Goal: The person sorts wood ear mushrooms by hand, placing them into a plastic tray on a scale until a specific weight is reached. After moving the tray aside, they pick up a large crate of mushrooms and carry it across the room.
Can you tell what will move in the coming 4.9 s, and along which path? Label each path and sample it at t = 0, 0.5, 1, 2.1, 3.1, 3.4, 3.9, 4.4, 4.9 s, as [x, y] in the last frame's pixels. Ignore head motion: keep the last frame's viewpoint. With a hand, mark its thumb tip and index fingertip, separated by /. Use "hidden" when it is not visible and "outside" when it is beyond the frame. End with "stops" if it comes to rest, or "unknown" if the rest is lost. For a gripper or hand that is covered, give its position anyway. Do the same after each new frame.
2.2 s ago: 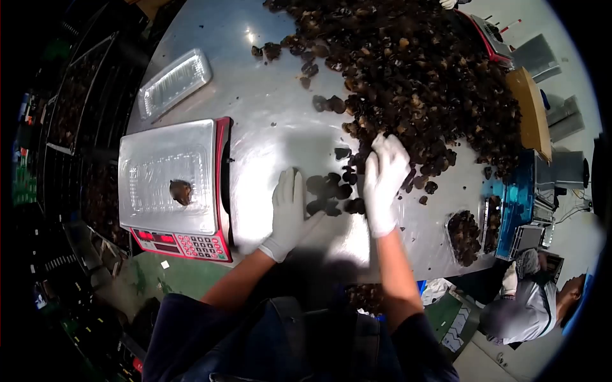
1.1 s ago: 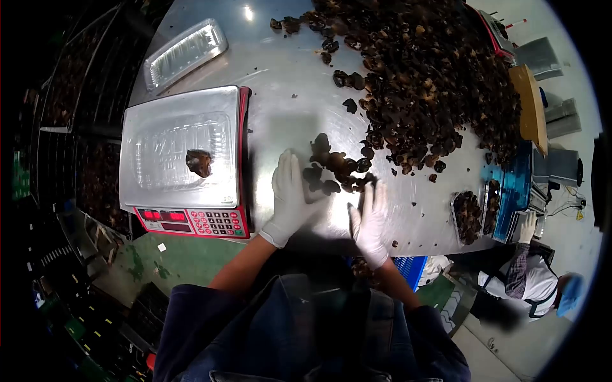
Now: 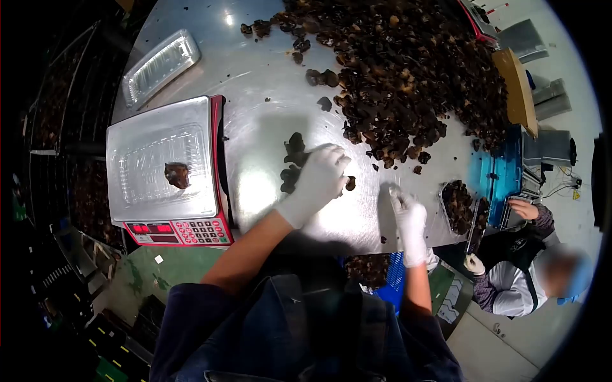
handful of dark wood ear mushrooms: [298, 164] [299, 161] [299, 161] [316, 169] [314, 169] [313, 163] [323, 160] [149, 165] [144, 176]
left hand: [344, 176]/[344, 158] [354, 154]/[352, 140] [328, 125]/[332, 119] [344, 161]/[344, 152] [311, 160]/[300, 128] [305, 197]/[297, 136] [320, 164]/[321, 142] [142, 172]/[128, 151] [142, 190]/[114, 163]
right hand: [393, 201]/[395, 195] [400, 201]/[408, 185] [402, 171]/[405, 172] [397, 205]/[401, 201] [310, 201]/[339, 153] [311, 195]/[333, 142] [318, 173]/[318, 146] [158, 176]/[134, 159] [179, 166]/[169, 129]

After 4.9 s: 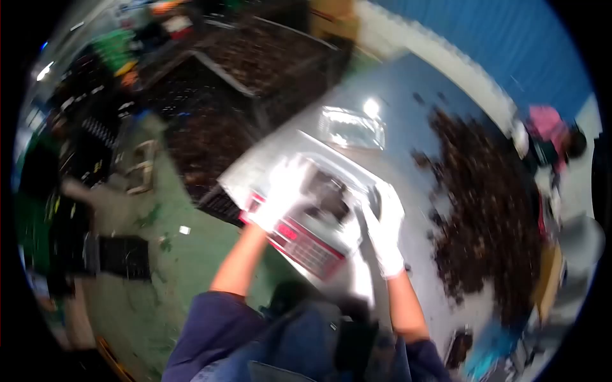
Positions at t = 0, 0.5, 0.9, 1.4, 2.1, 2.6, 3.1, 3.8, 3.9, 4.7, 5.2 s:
left hand: [313, 198]/[312, 164] [400, 280]/[413, 265] [417, 257]/[429, 243] [419, 245]/[430, 237] [415, 271]/[428, 259] [430, 297]/[438, 293] [443, 245]/[446, 242] [406, 259]/[420, 241] [406, 259]/[419, 246] [418, 258]/[422, 258] [440, 223]/[449, 214]
right hand: [365, 211]/[378, 189] [460, 255]/[469, 244] [433, 261]/[445, 250] [425, 336]/[440, 340] [411, 367]/[421, 373] [428, 303]/[441, 294] [467, 281]/[472, 278] [407, 280]/[427, 272] [400, 278]/[417, 266] [427, 290]/[443, 283] [459, 253]/[477, 244]

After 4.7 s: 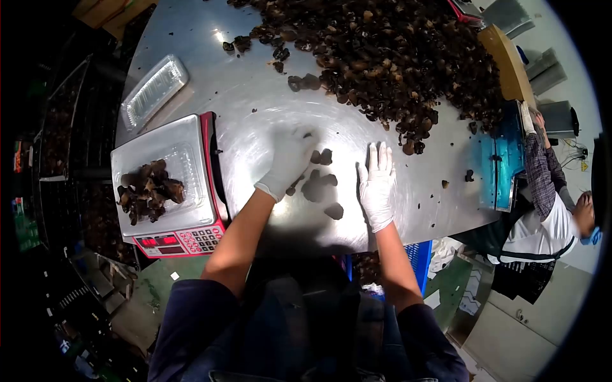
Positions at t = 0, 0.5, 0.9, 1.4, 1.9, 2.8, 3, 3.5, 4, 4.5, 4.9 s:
handful of dark wood ear mushrooms: [319, 181] [319, 181] [319, 181] [312, 175] [304, 165] [317, 176] [312, 174] [303, 169] [320, 166] [246, 153] [148, 180]
left hand: [311, 146]/[317, 141] [308, 87]/[310, 69] [285, 139]/[292, 126] [317, 109]/[317, 96] [360, 189]/[365, 187] [309, 162]/[310, 158] [294, 166]/[300, 157] [266, 169]/[257, 149] [313, 163]/[315, 152] [239, 153]/[241, 139] [148, 172]/[142, 162]
right hand: [357, 170]/[370, 148] [363, 101]/[378, 74] [360, 167]/[362, 156] [333, 154]/[335, 137] [364, 133]/[363, 126] [387, 228]/[390, 223] [358, 166]/[360, 158] [392, 214]/[404, 206] [312, 176]/[324, 149] [264, 146]/[261, 130] [155, 170]/[146, 159]

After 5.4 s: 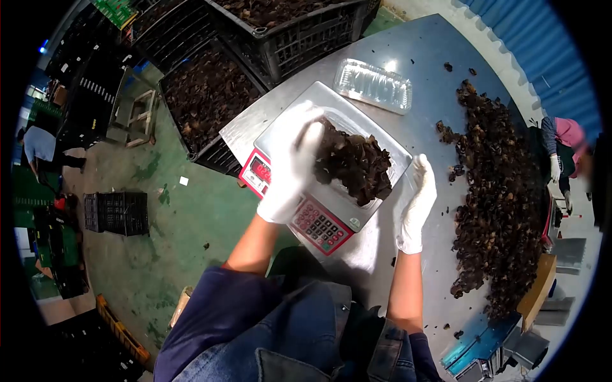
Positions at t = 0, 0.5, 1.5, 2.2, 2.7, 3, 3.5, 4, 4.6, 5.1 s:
clear plastic tray: [342, 159] [342, 159] [342, 159] [352, 170] [447, 303] [448, 353] [439, 360] [459, 363] [455, 359] [455, 359]
handful of dark wood ear mushrooms: [331, 151] [331, 151] [331, 151] [339, 157] [448, 290] [453, 346] [445, 353] [463, 357] stops
handful of dark wood ear mushrooms: [363, 170] [363, 170] [363, 170] [375, 181] [451, 317] [444, 361] [433, 367] [454, 368] [450, 365] [450, 365]
single dark wood ear mushroom: hidden hidden [419, 201] [402, 213] [392, 219] stops
left hand: [315, 128]/[318, 116] [247, 119]/[250, 111] [273, 145]/[272, 130] [316, 140]/[310, 125] [442, 280]/[448, 265] [460, 339]/[468, 327] [452, 337]/[459, 335] [392, 371]/[401, 370] [416, 230]/[421, 216] [434, 247]/[439, 238]
right hand: [428, 171]/[421, 158] [432, 271]/[447, 266] [419, 205]/[420, 197] [414, 188]/[391, 175] [460, 328]/[457, 319] [440, 371]/[441, 366] [433, 377]/[434, 371] [447, 357]/[451, 355] [416, 282]/[420, 278] [418, 331]/[427, 328]

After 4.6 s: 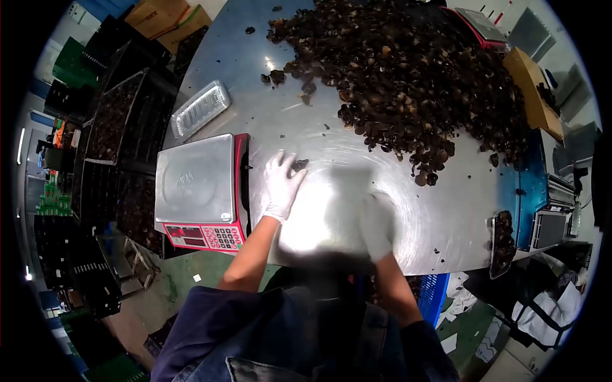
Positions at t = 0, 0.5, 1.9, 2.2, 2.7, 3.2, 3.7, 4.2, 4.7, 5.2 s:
red digital scale with steel platform: [202, 192] [202, 192] [208, 194] [211, 191] [217, 146] [215, 114] [219, 105] stops
left hand: [303, 172]/[294, 159] [309, 174]/[310, 162] [162, 179]/[156, 171] [162, 224]/[171, 223] [167, 173]/[175, 179] [154, 208]/[155, 200] [160, 293]/[161, 290] [140, 309]/[141, 307] [110, 272]/[112, 271] [91, 242]/[93, 241]
right hand: [363, 209]/[365, 203] [407, 253]/[414, 243] [261, 177]/[264, 153] [235, 193]/[230, 189] [217, 140]/[238, 139] [206, 114]/[215, 100] [154, 244]/[150, 242] [133, 274]/[132, 270] [113, 252]/[113, 249] [84, 223]/[88, 217]

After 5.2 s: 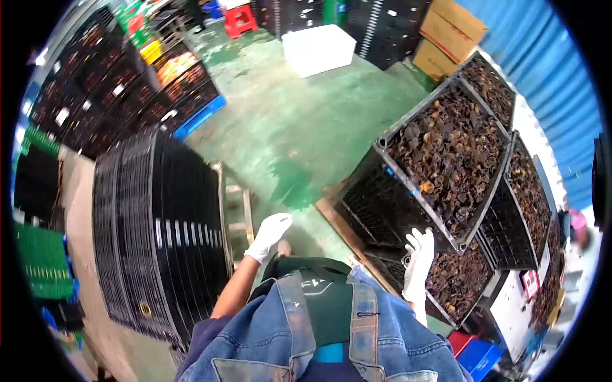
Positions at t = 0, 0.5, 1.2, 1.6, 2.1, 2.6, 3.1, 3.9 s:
large black crate full of mushrooms: [447, 162] [447, 162] [450, 155] [449, 155] [452, 152] [449, 164] [445, 144] [423, 188]
left hand: [291, 223]/[291, 218] [350, 131]/[352, 130] [486, 100]/[492, 100] [481, 108]/[497, 112] [478, 102]/[500, 110] [486, 111]/[501, 122] [476, 96]/[495, 105] [464, 124]/[481, 136]
right hand: [424, 238]/[424, 228] [441, 222]/[437, 220] [439, 217]/[437, 220] [438, 219]/[435, 218] [431, 208]/[433, 216] [439, 217]/[439, 225] [424, 180]/[430, 191] [395, 270]/[401, 273]

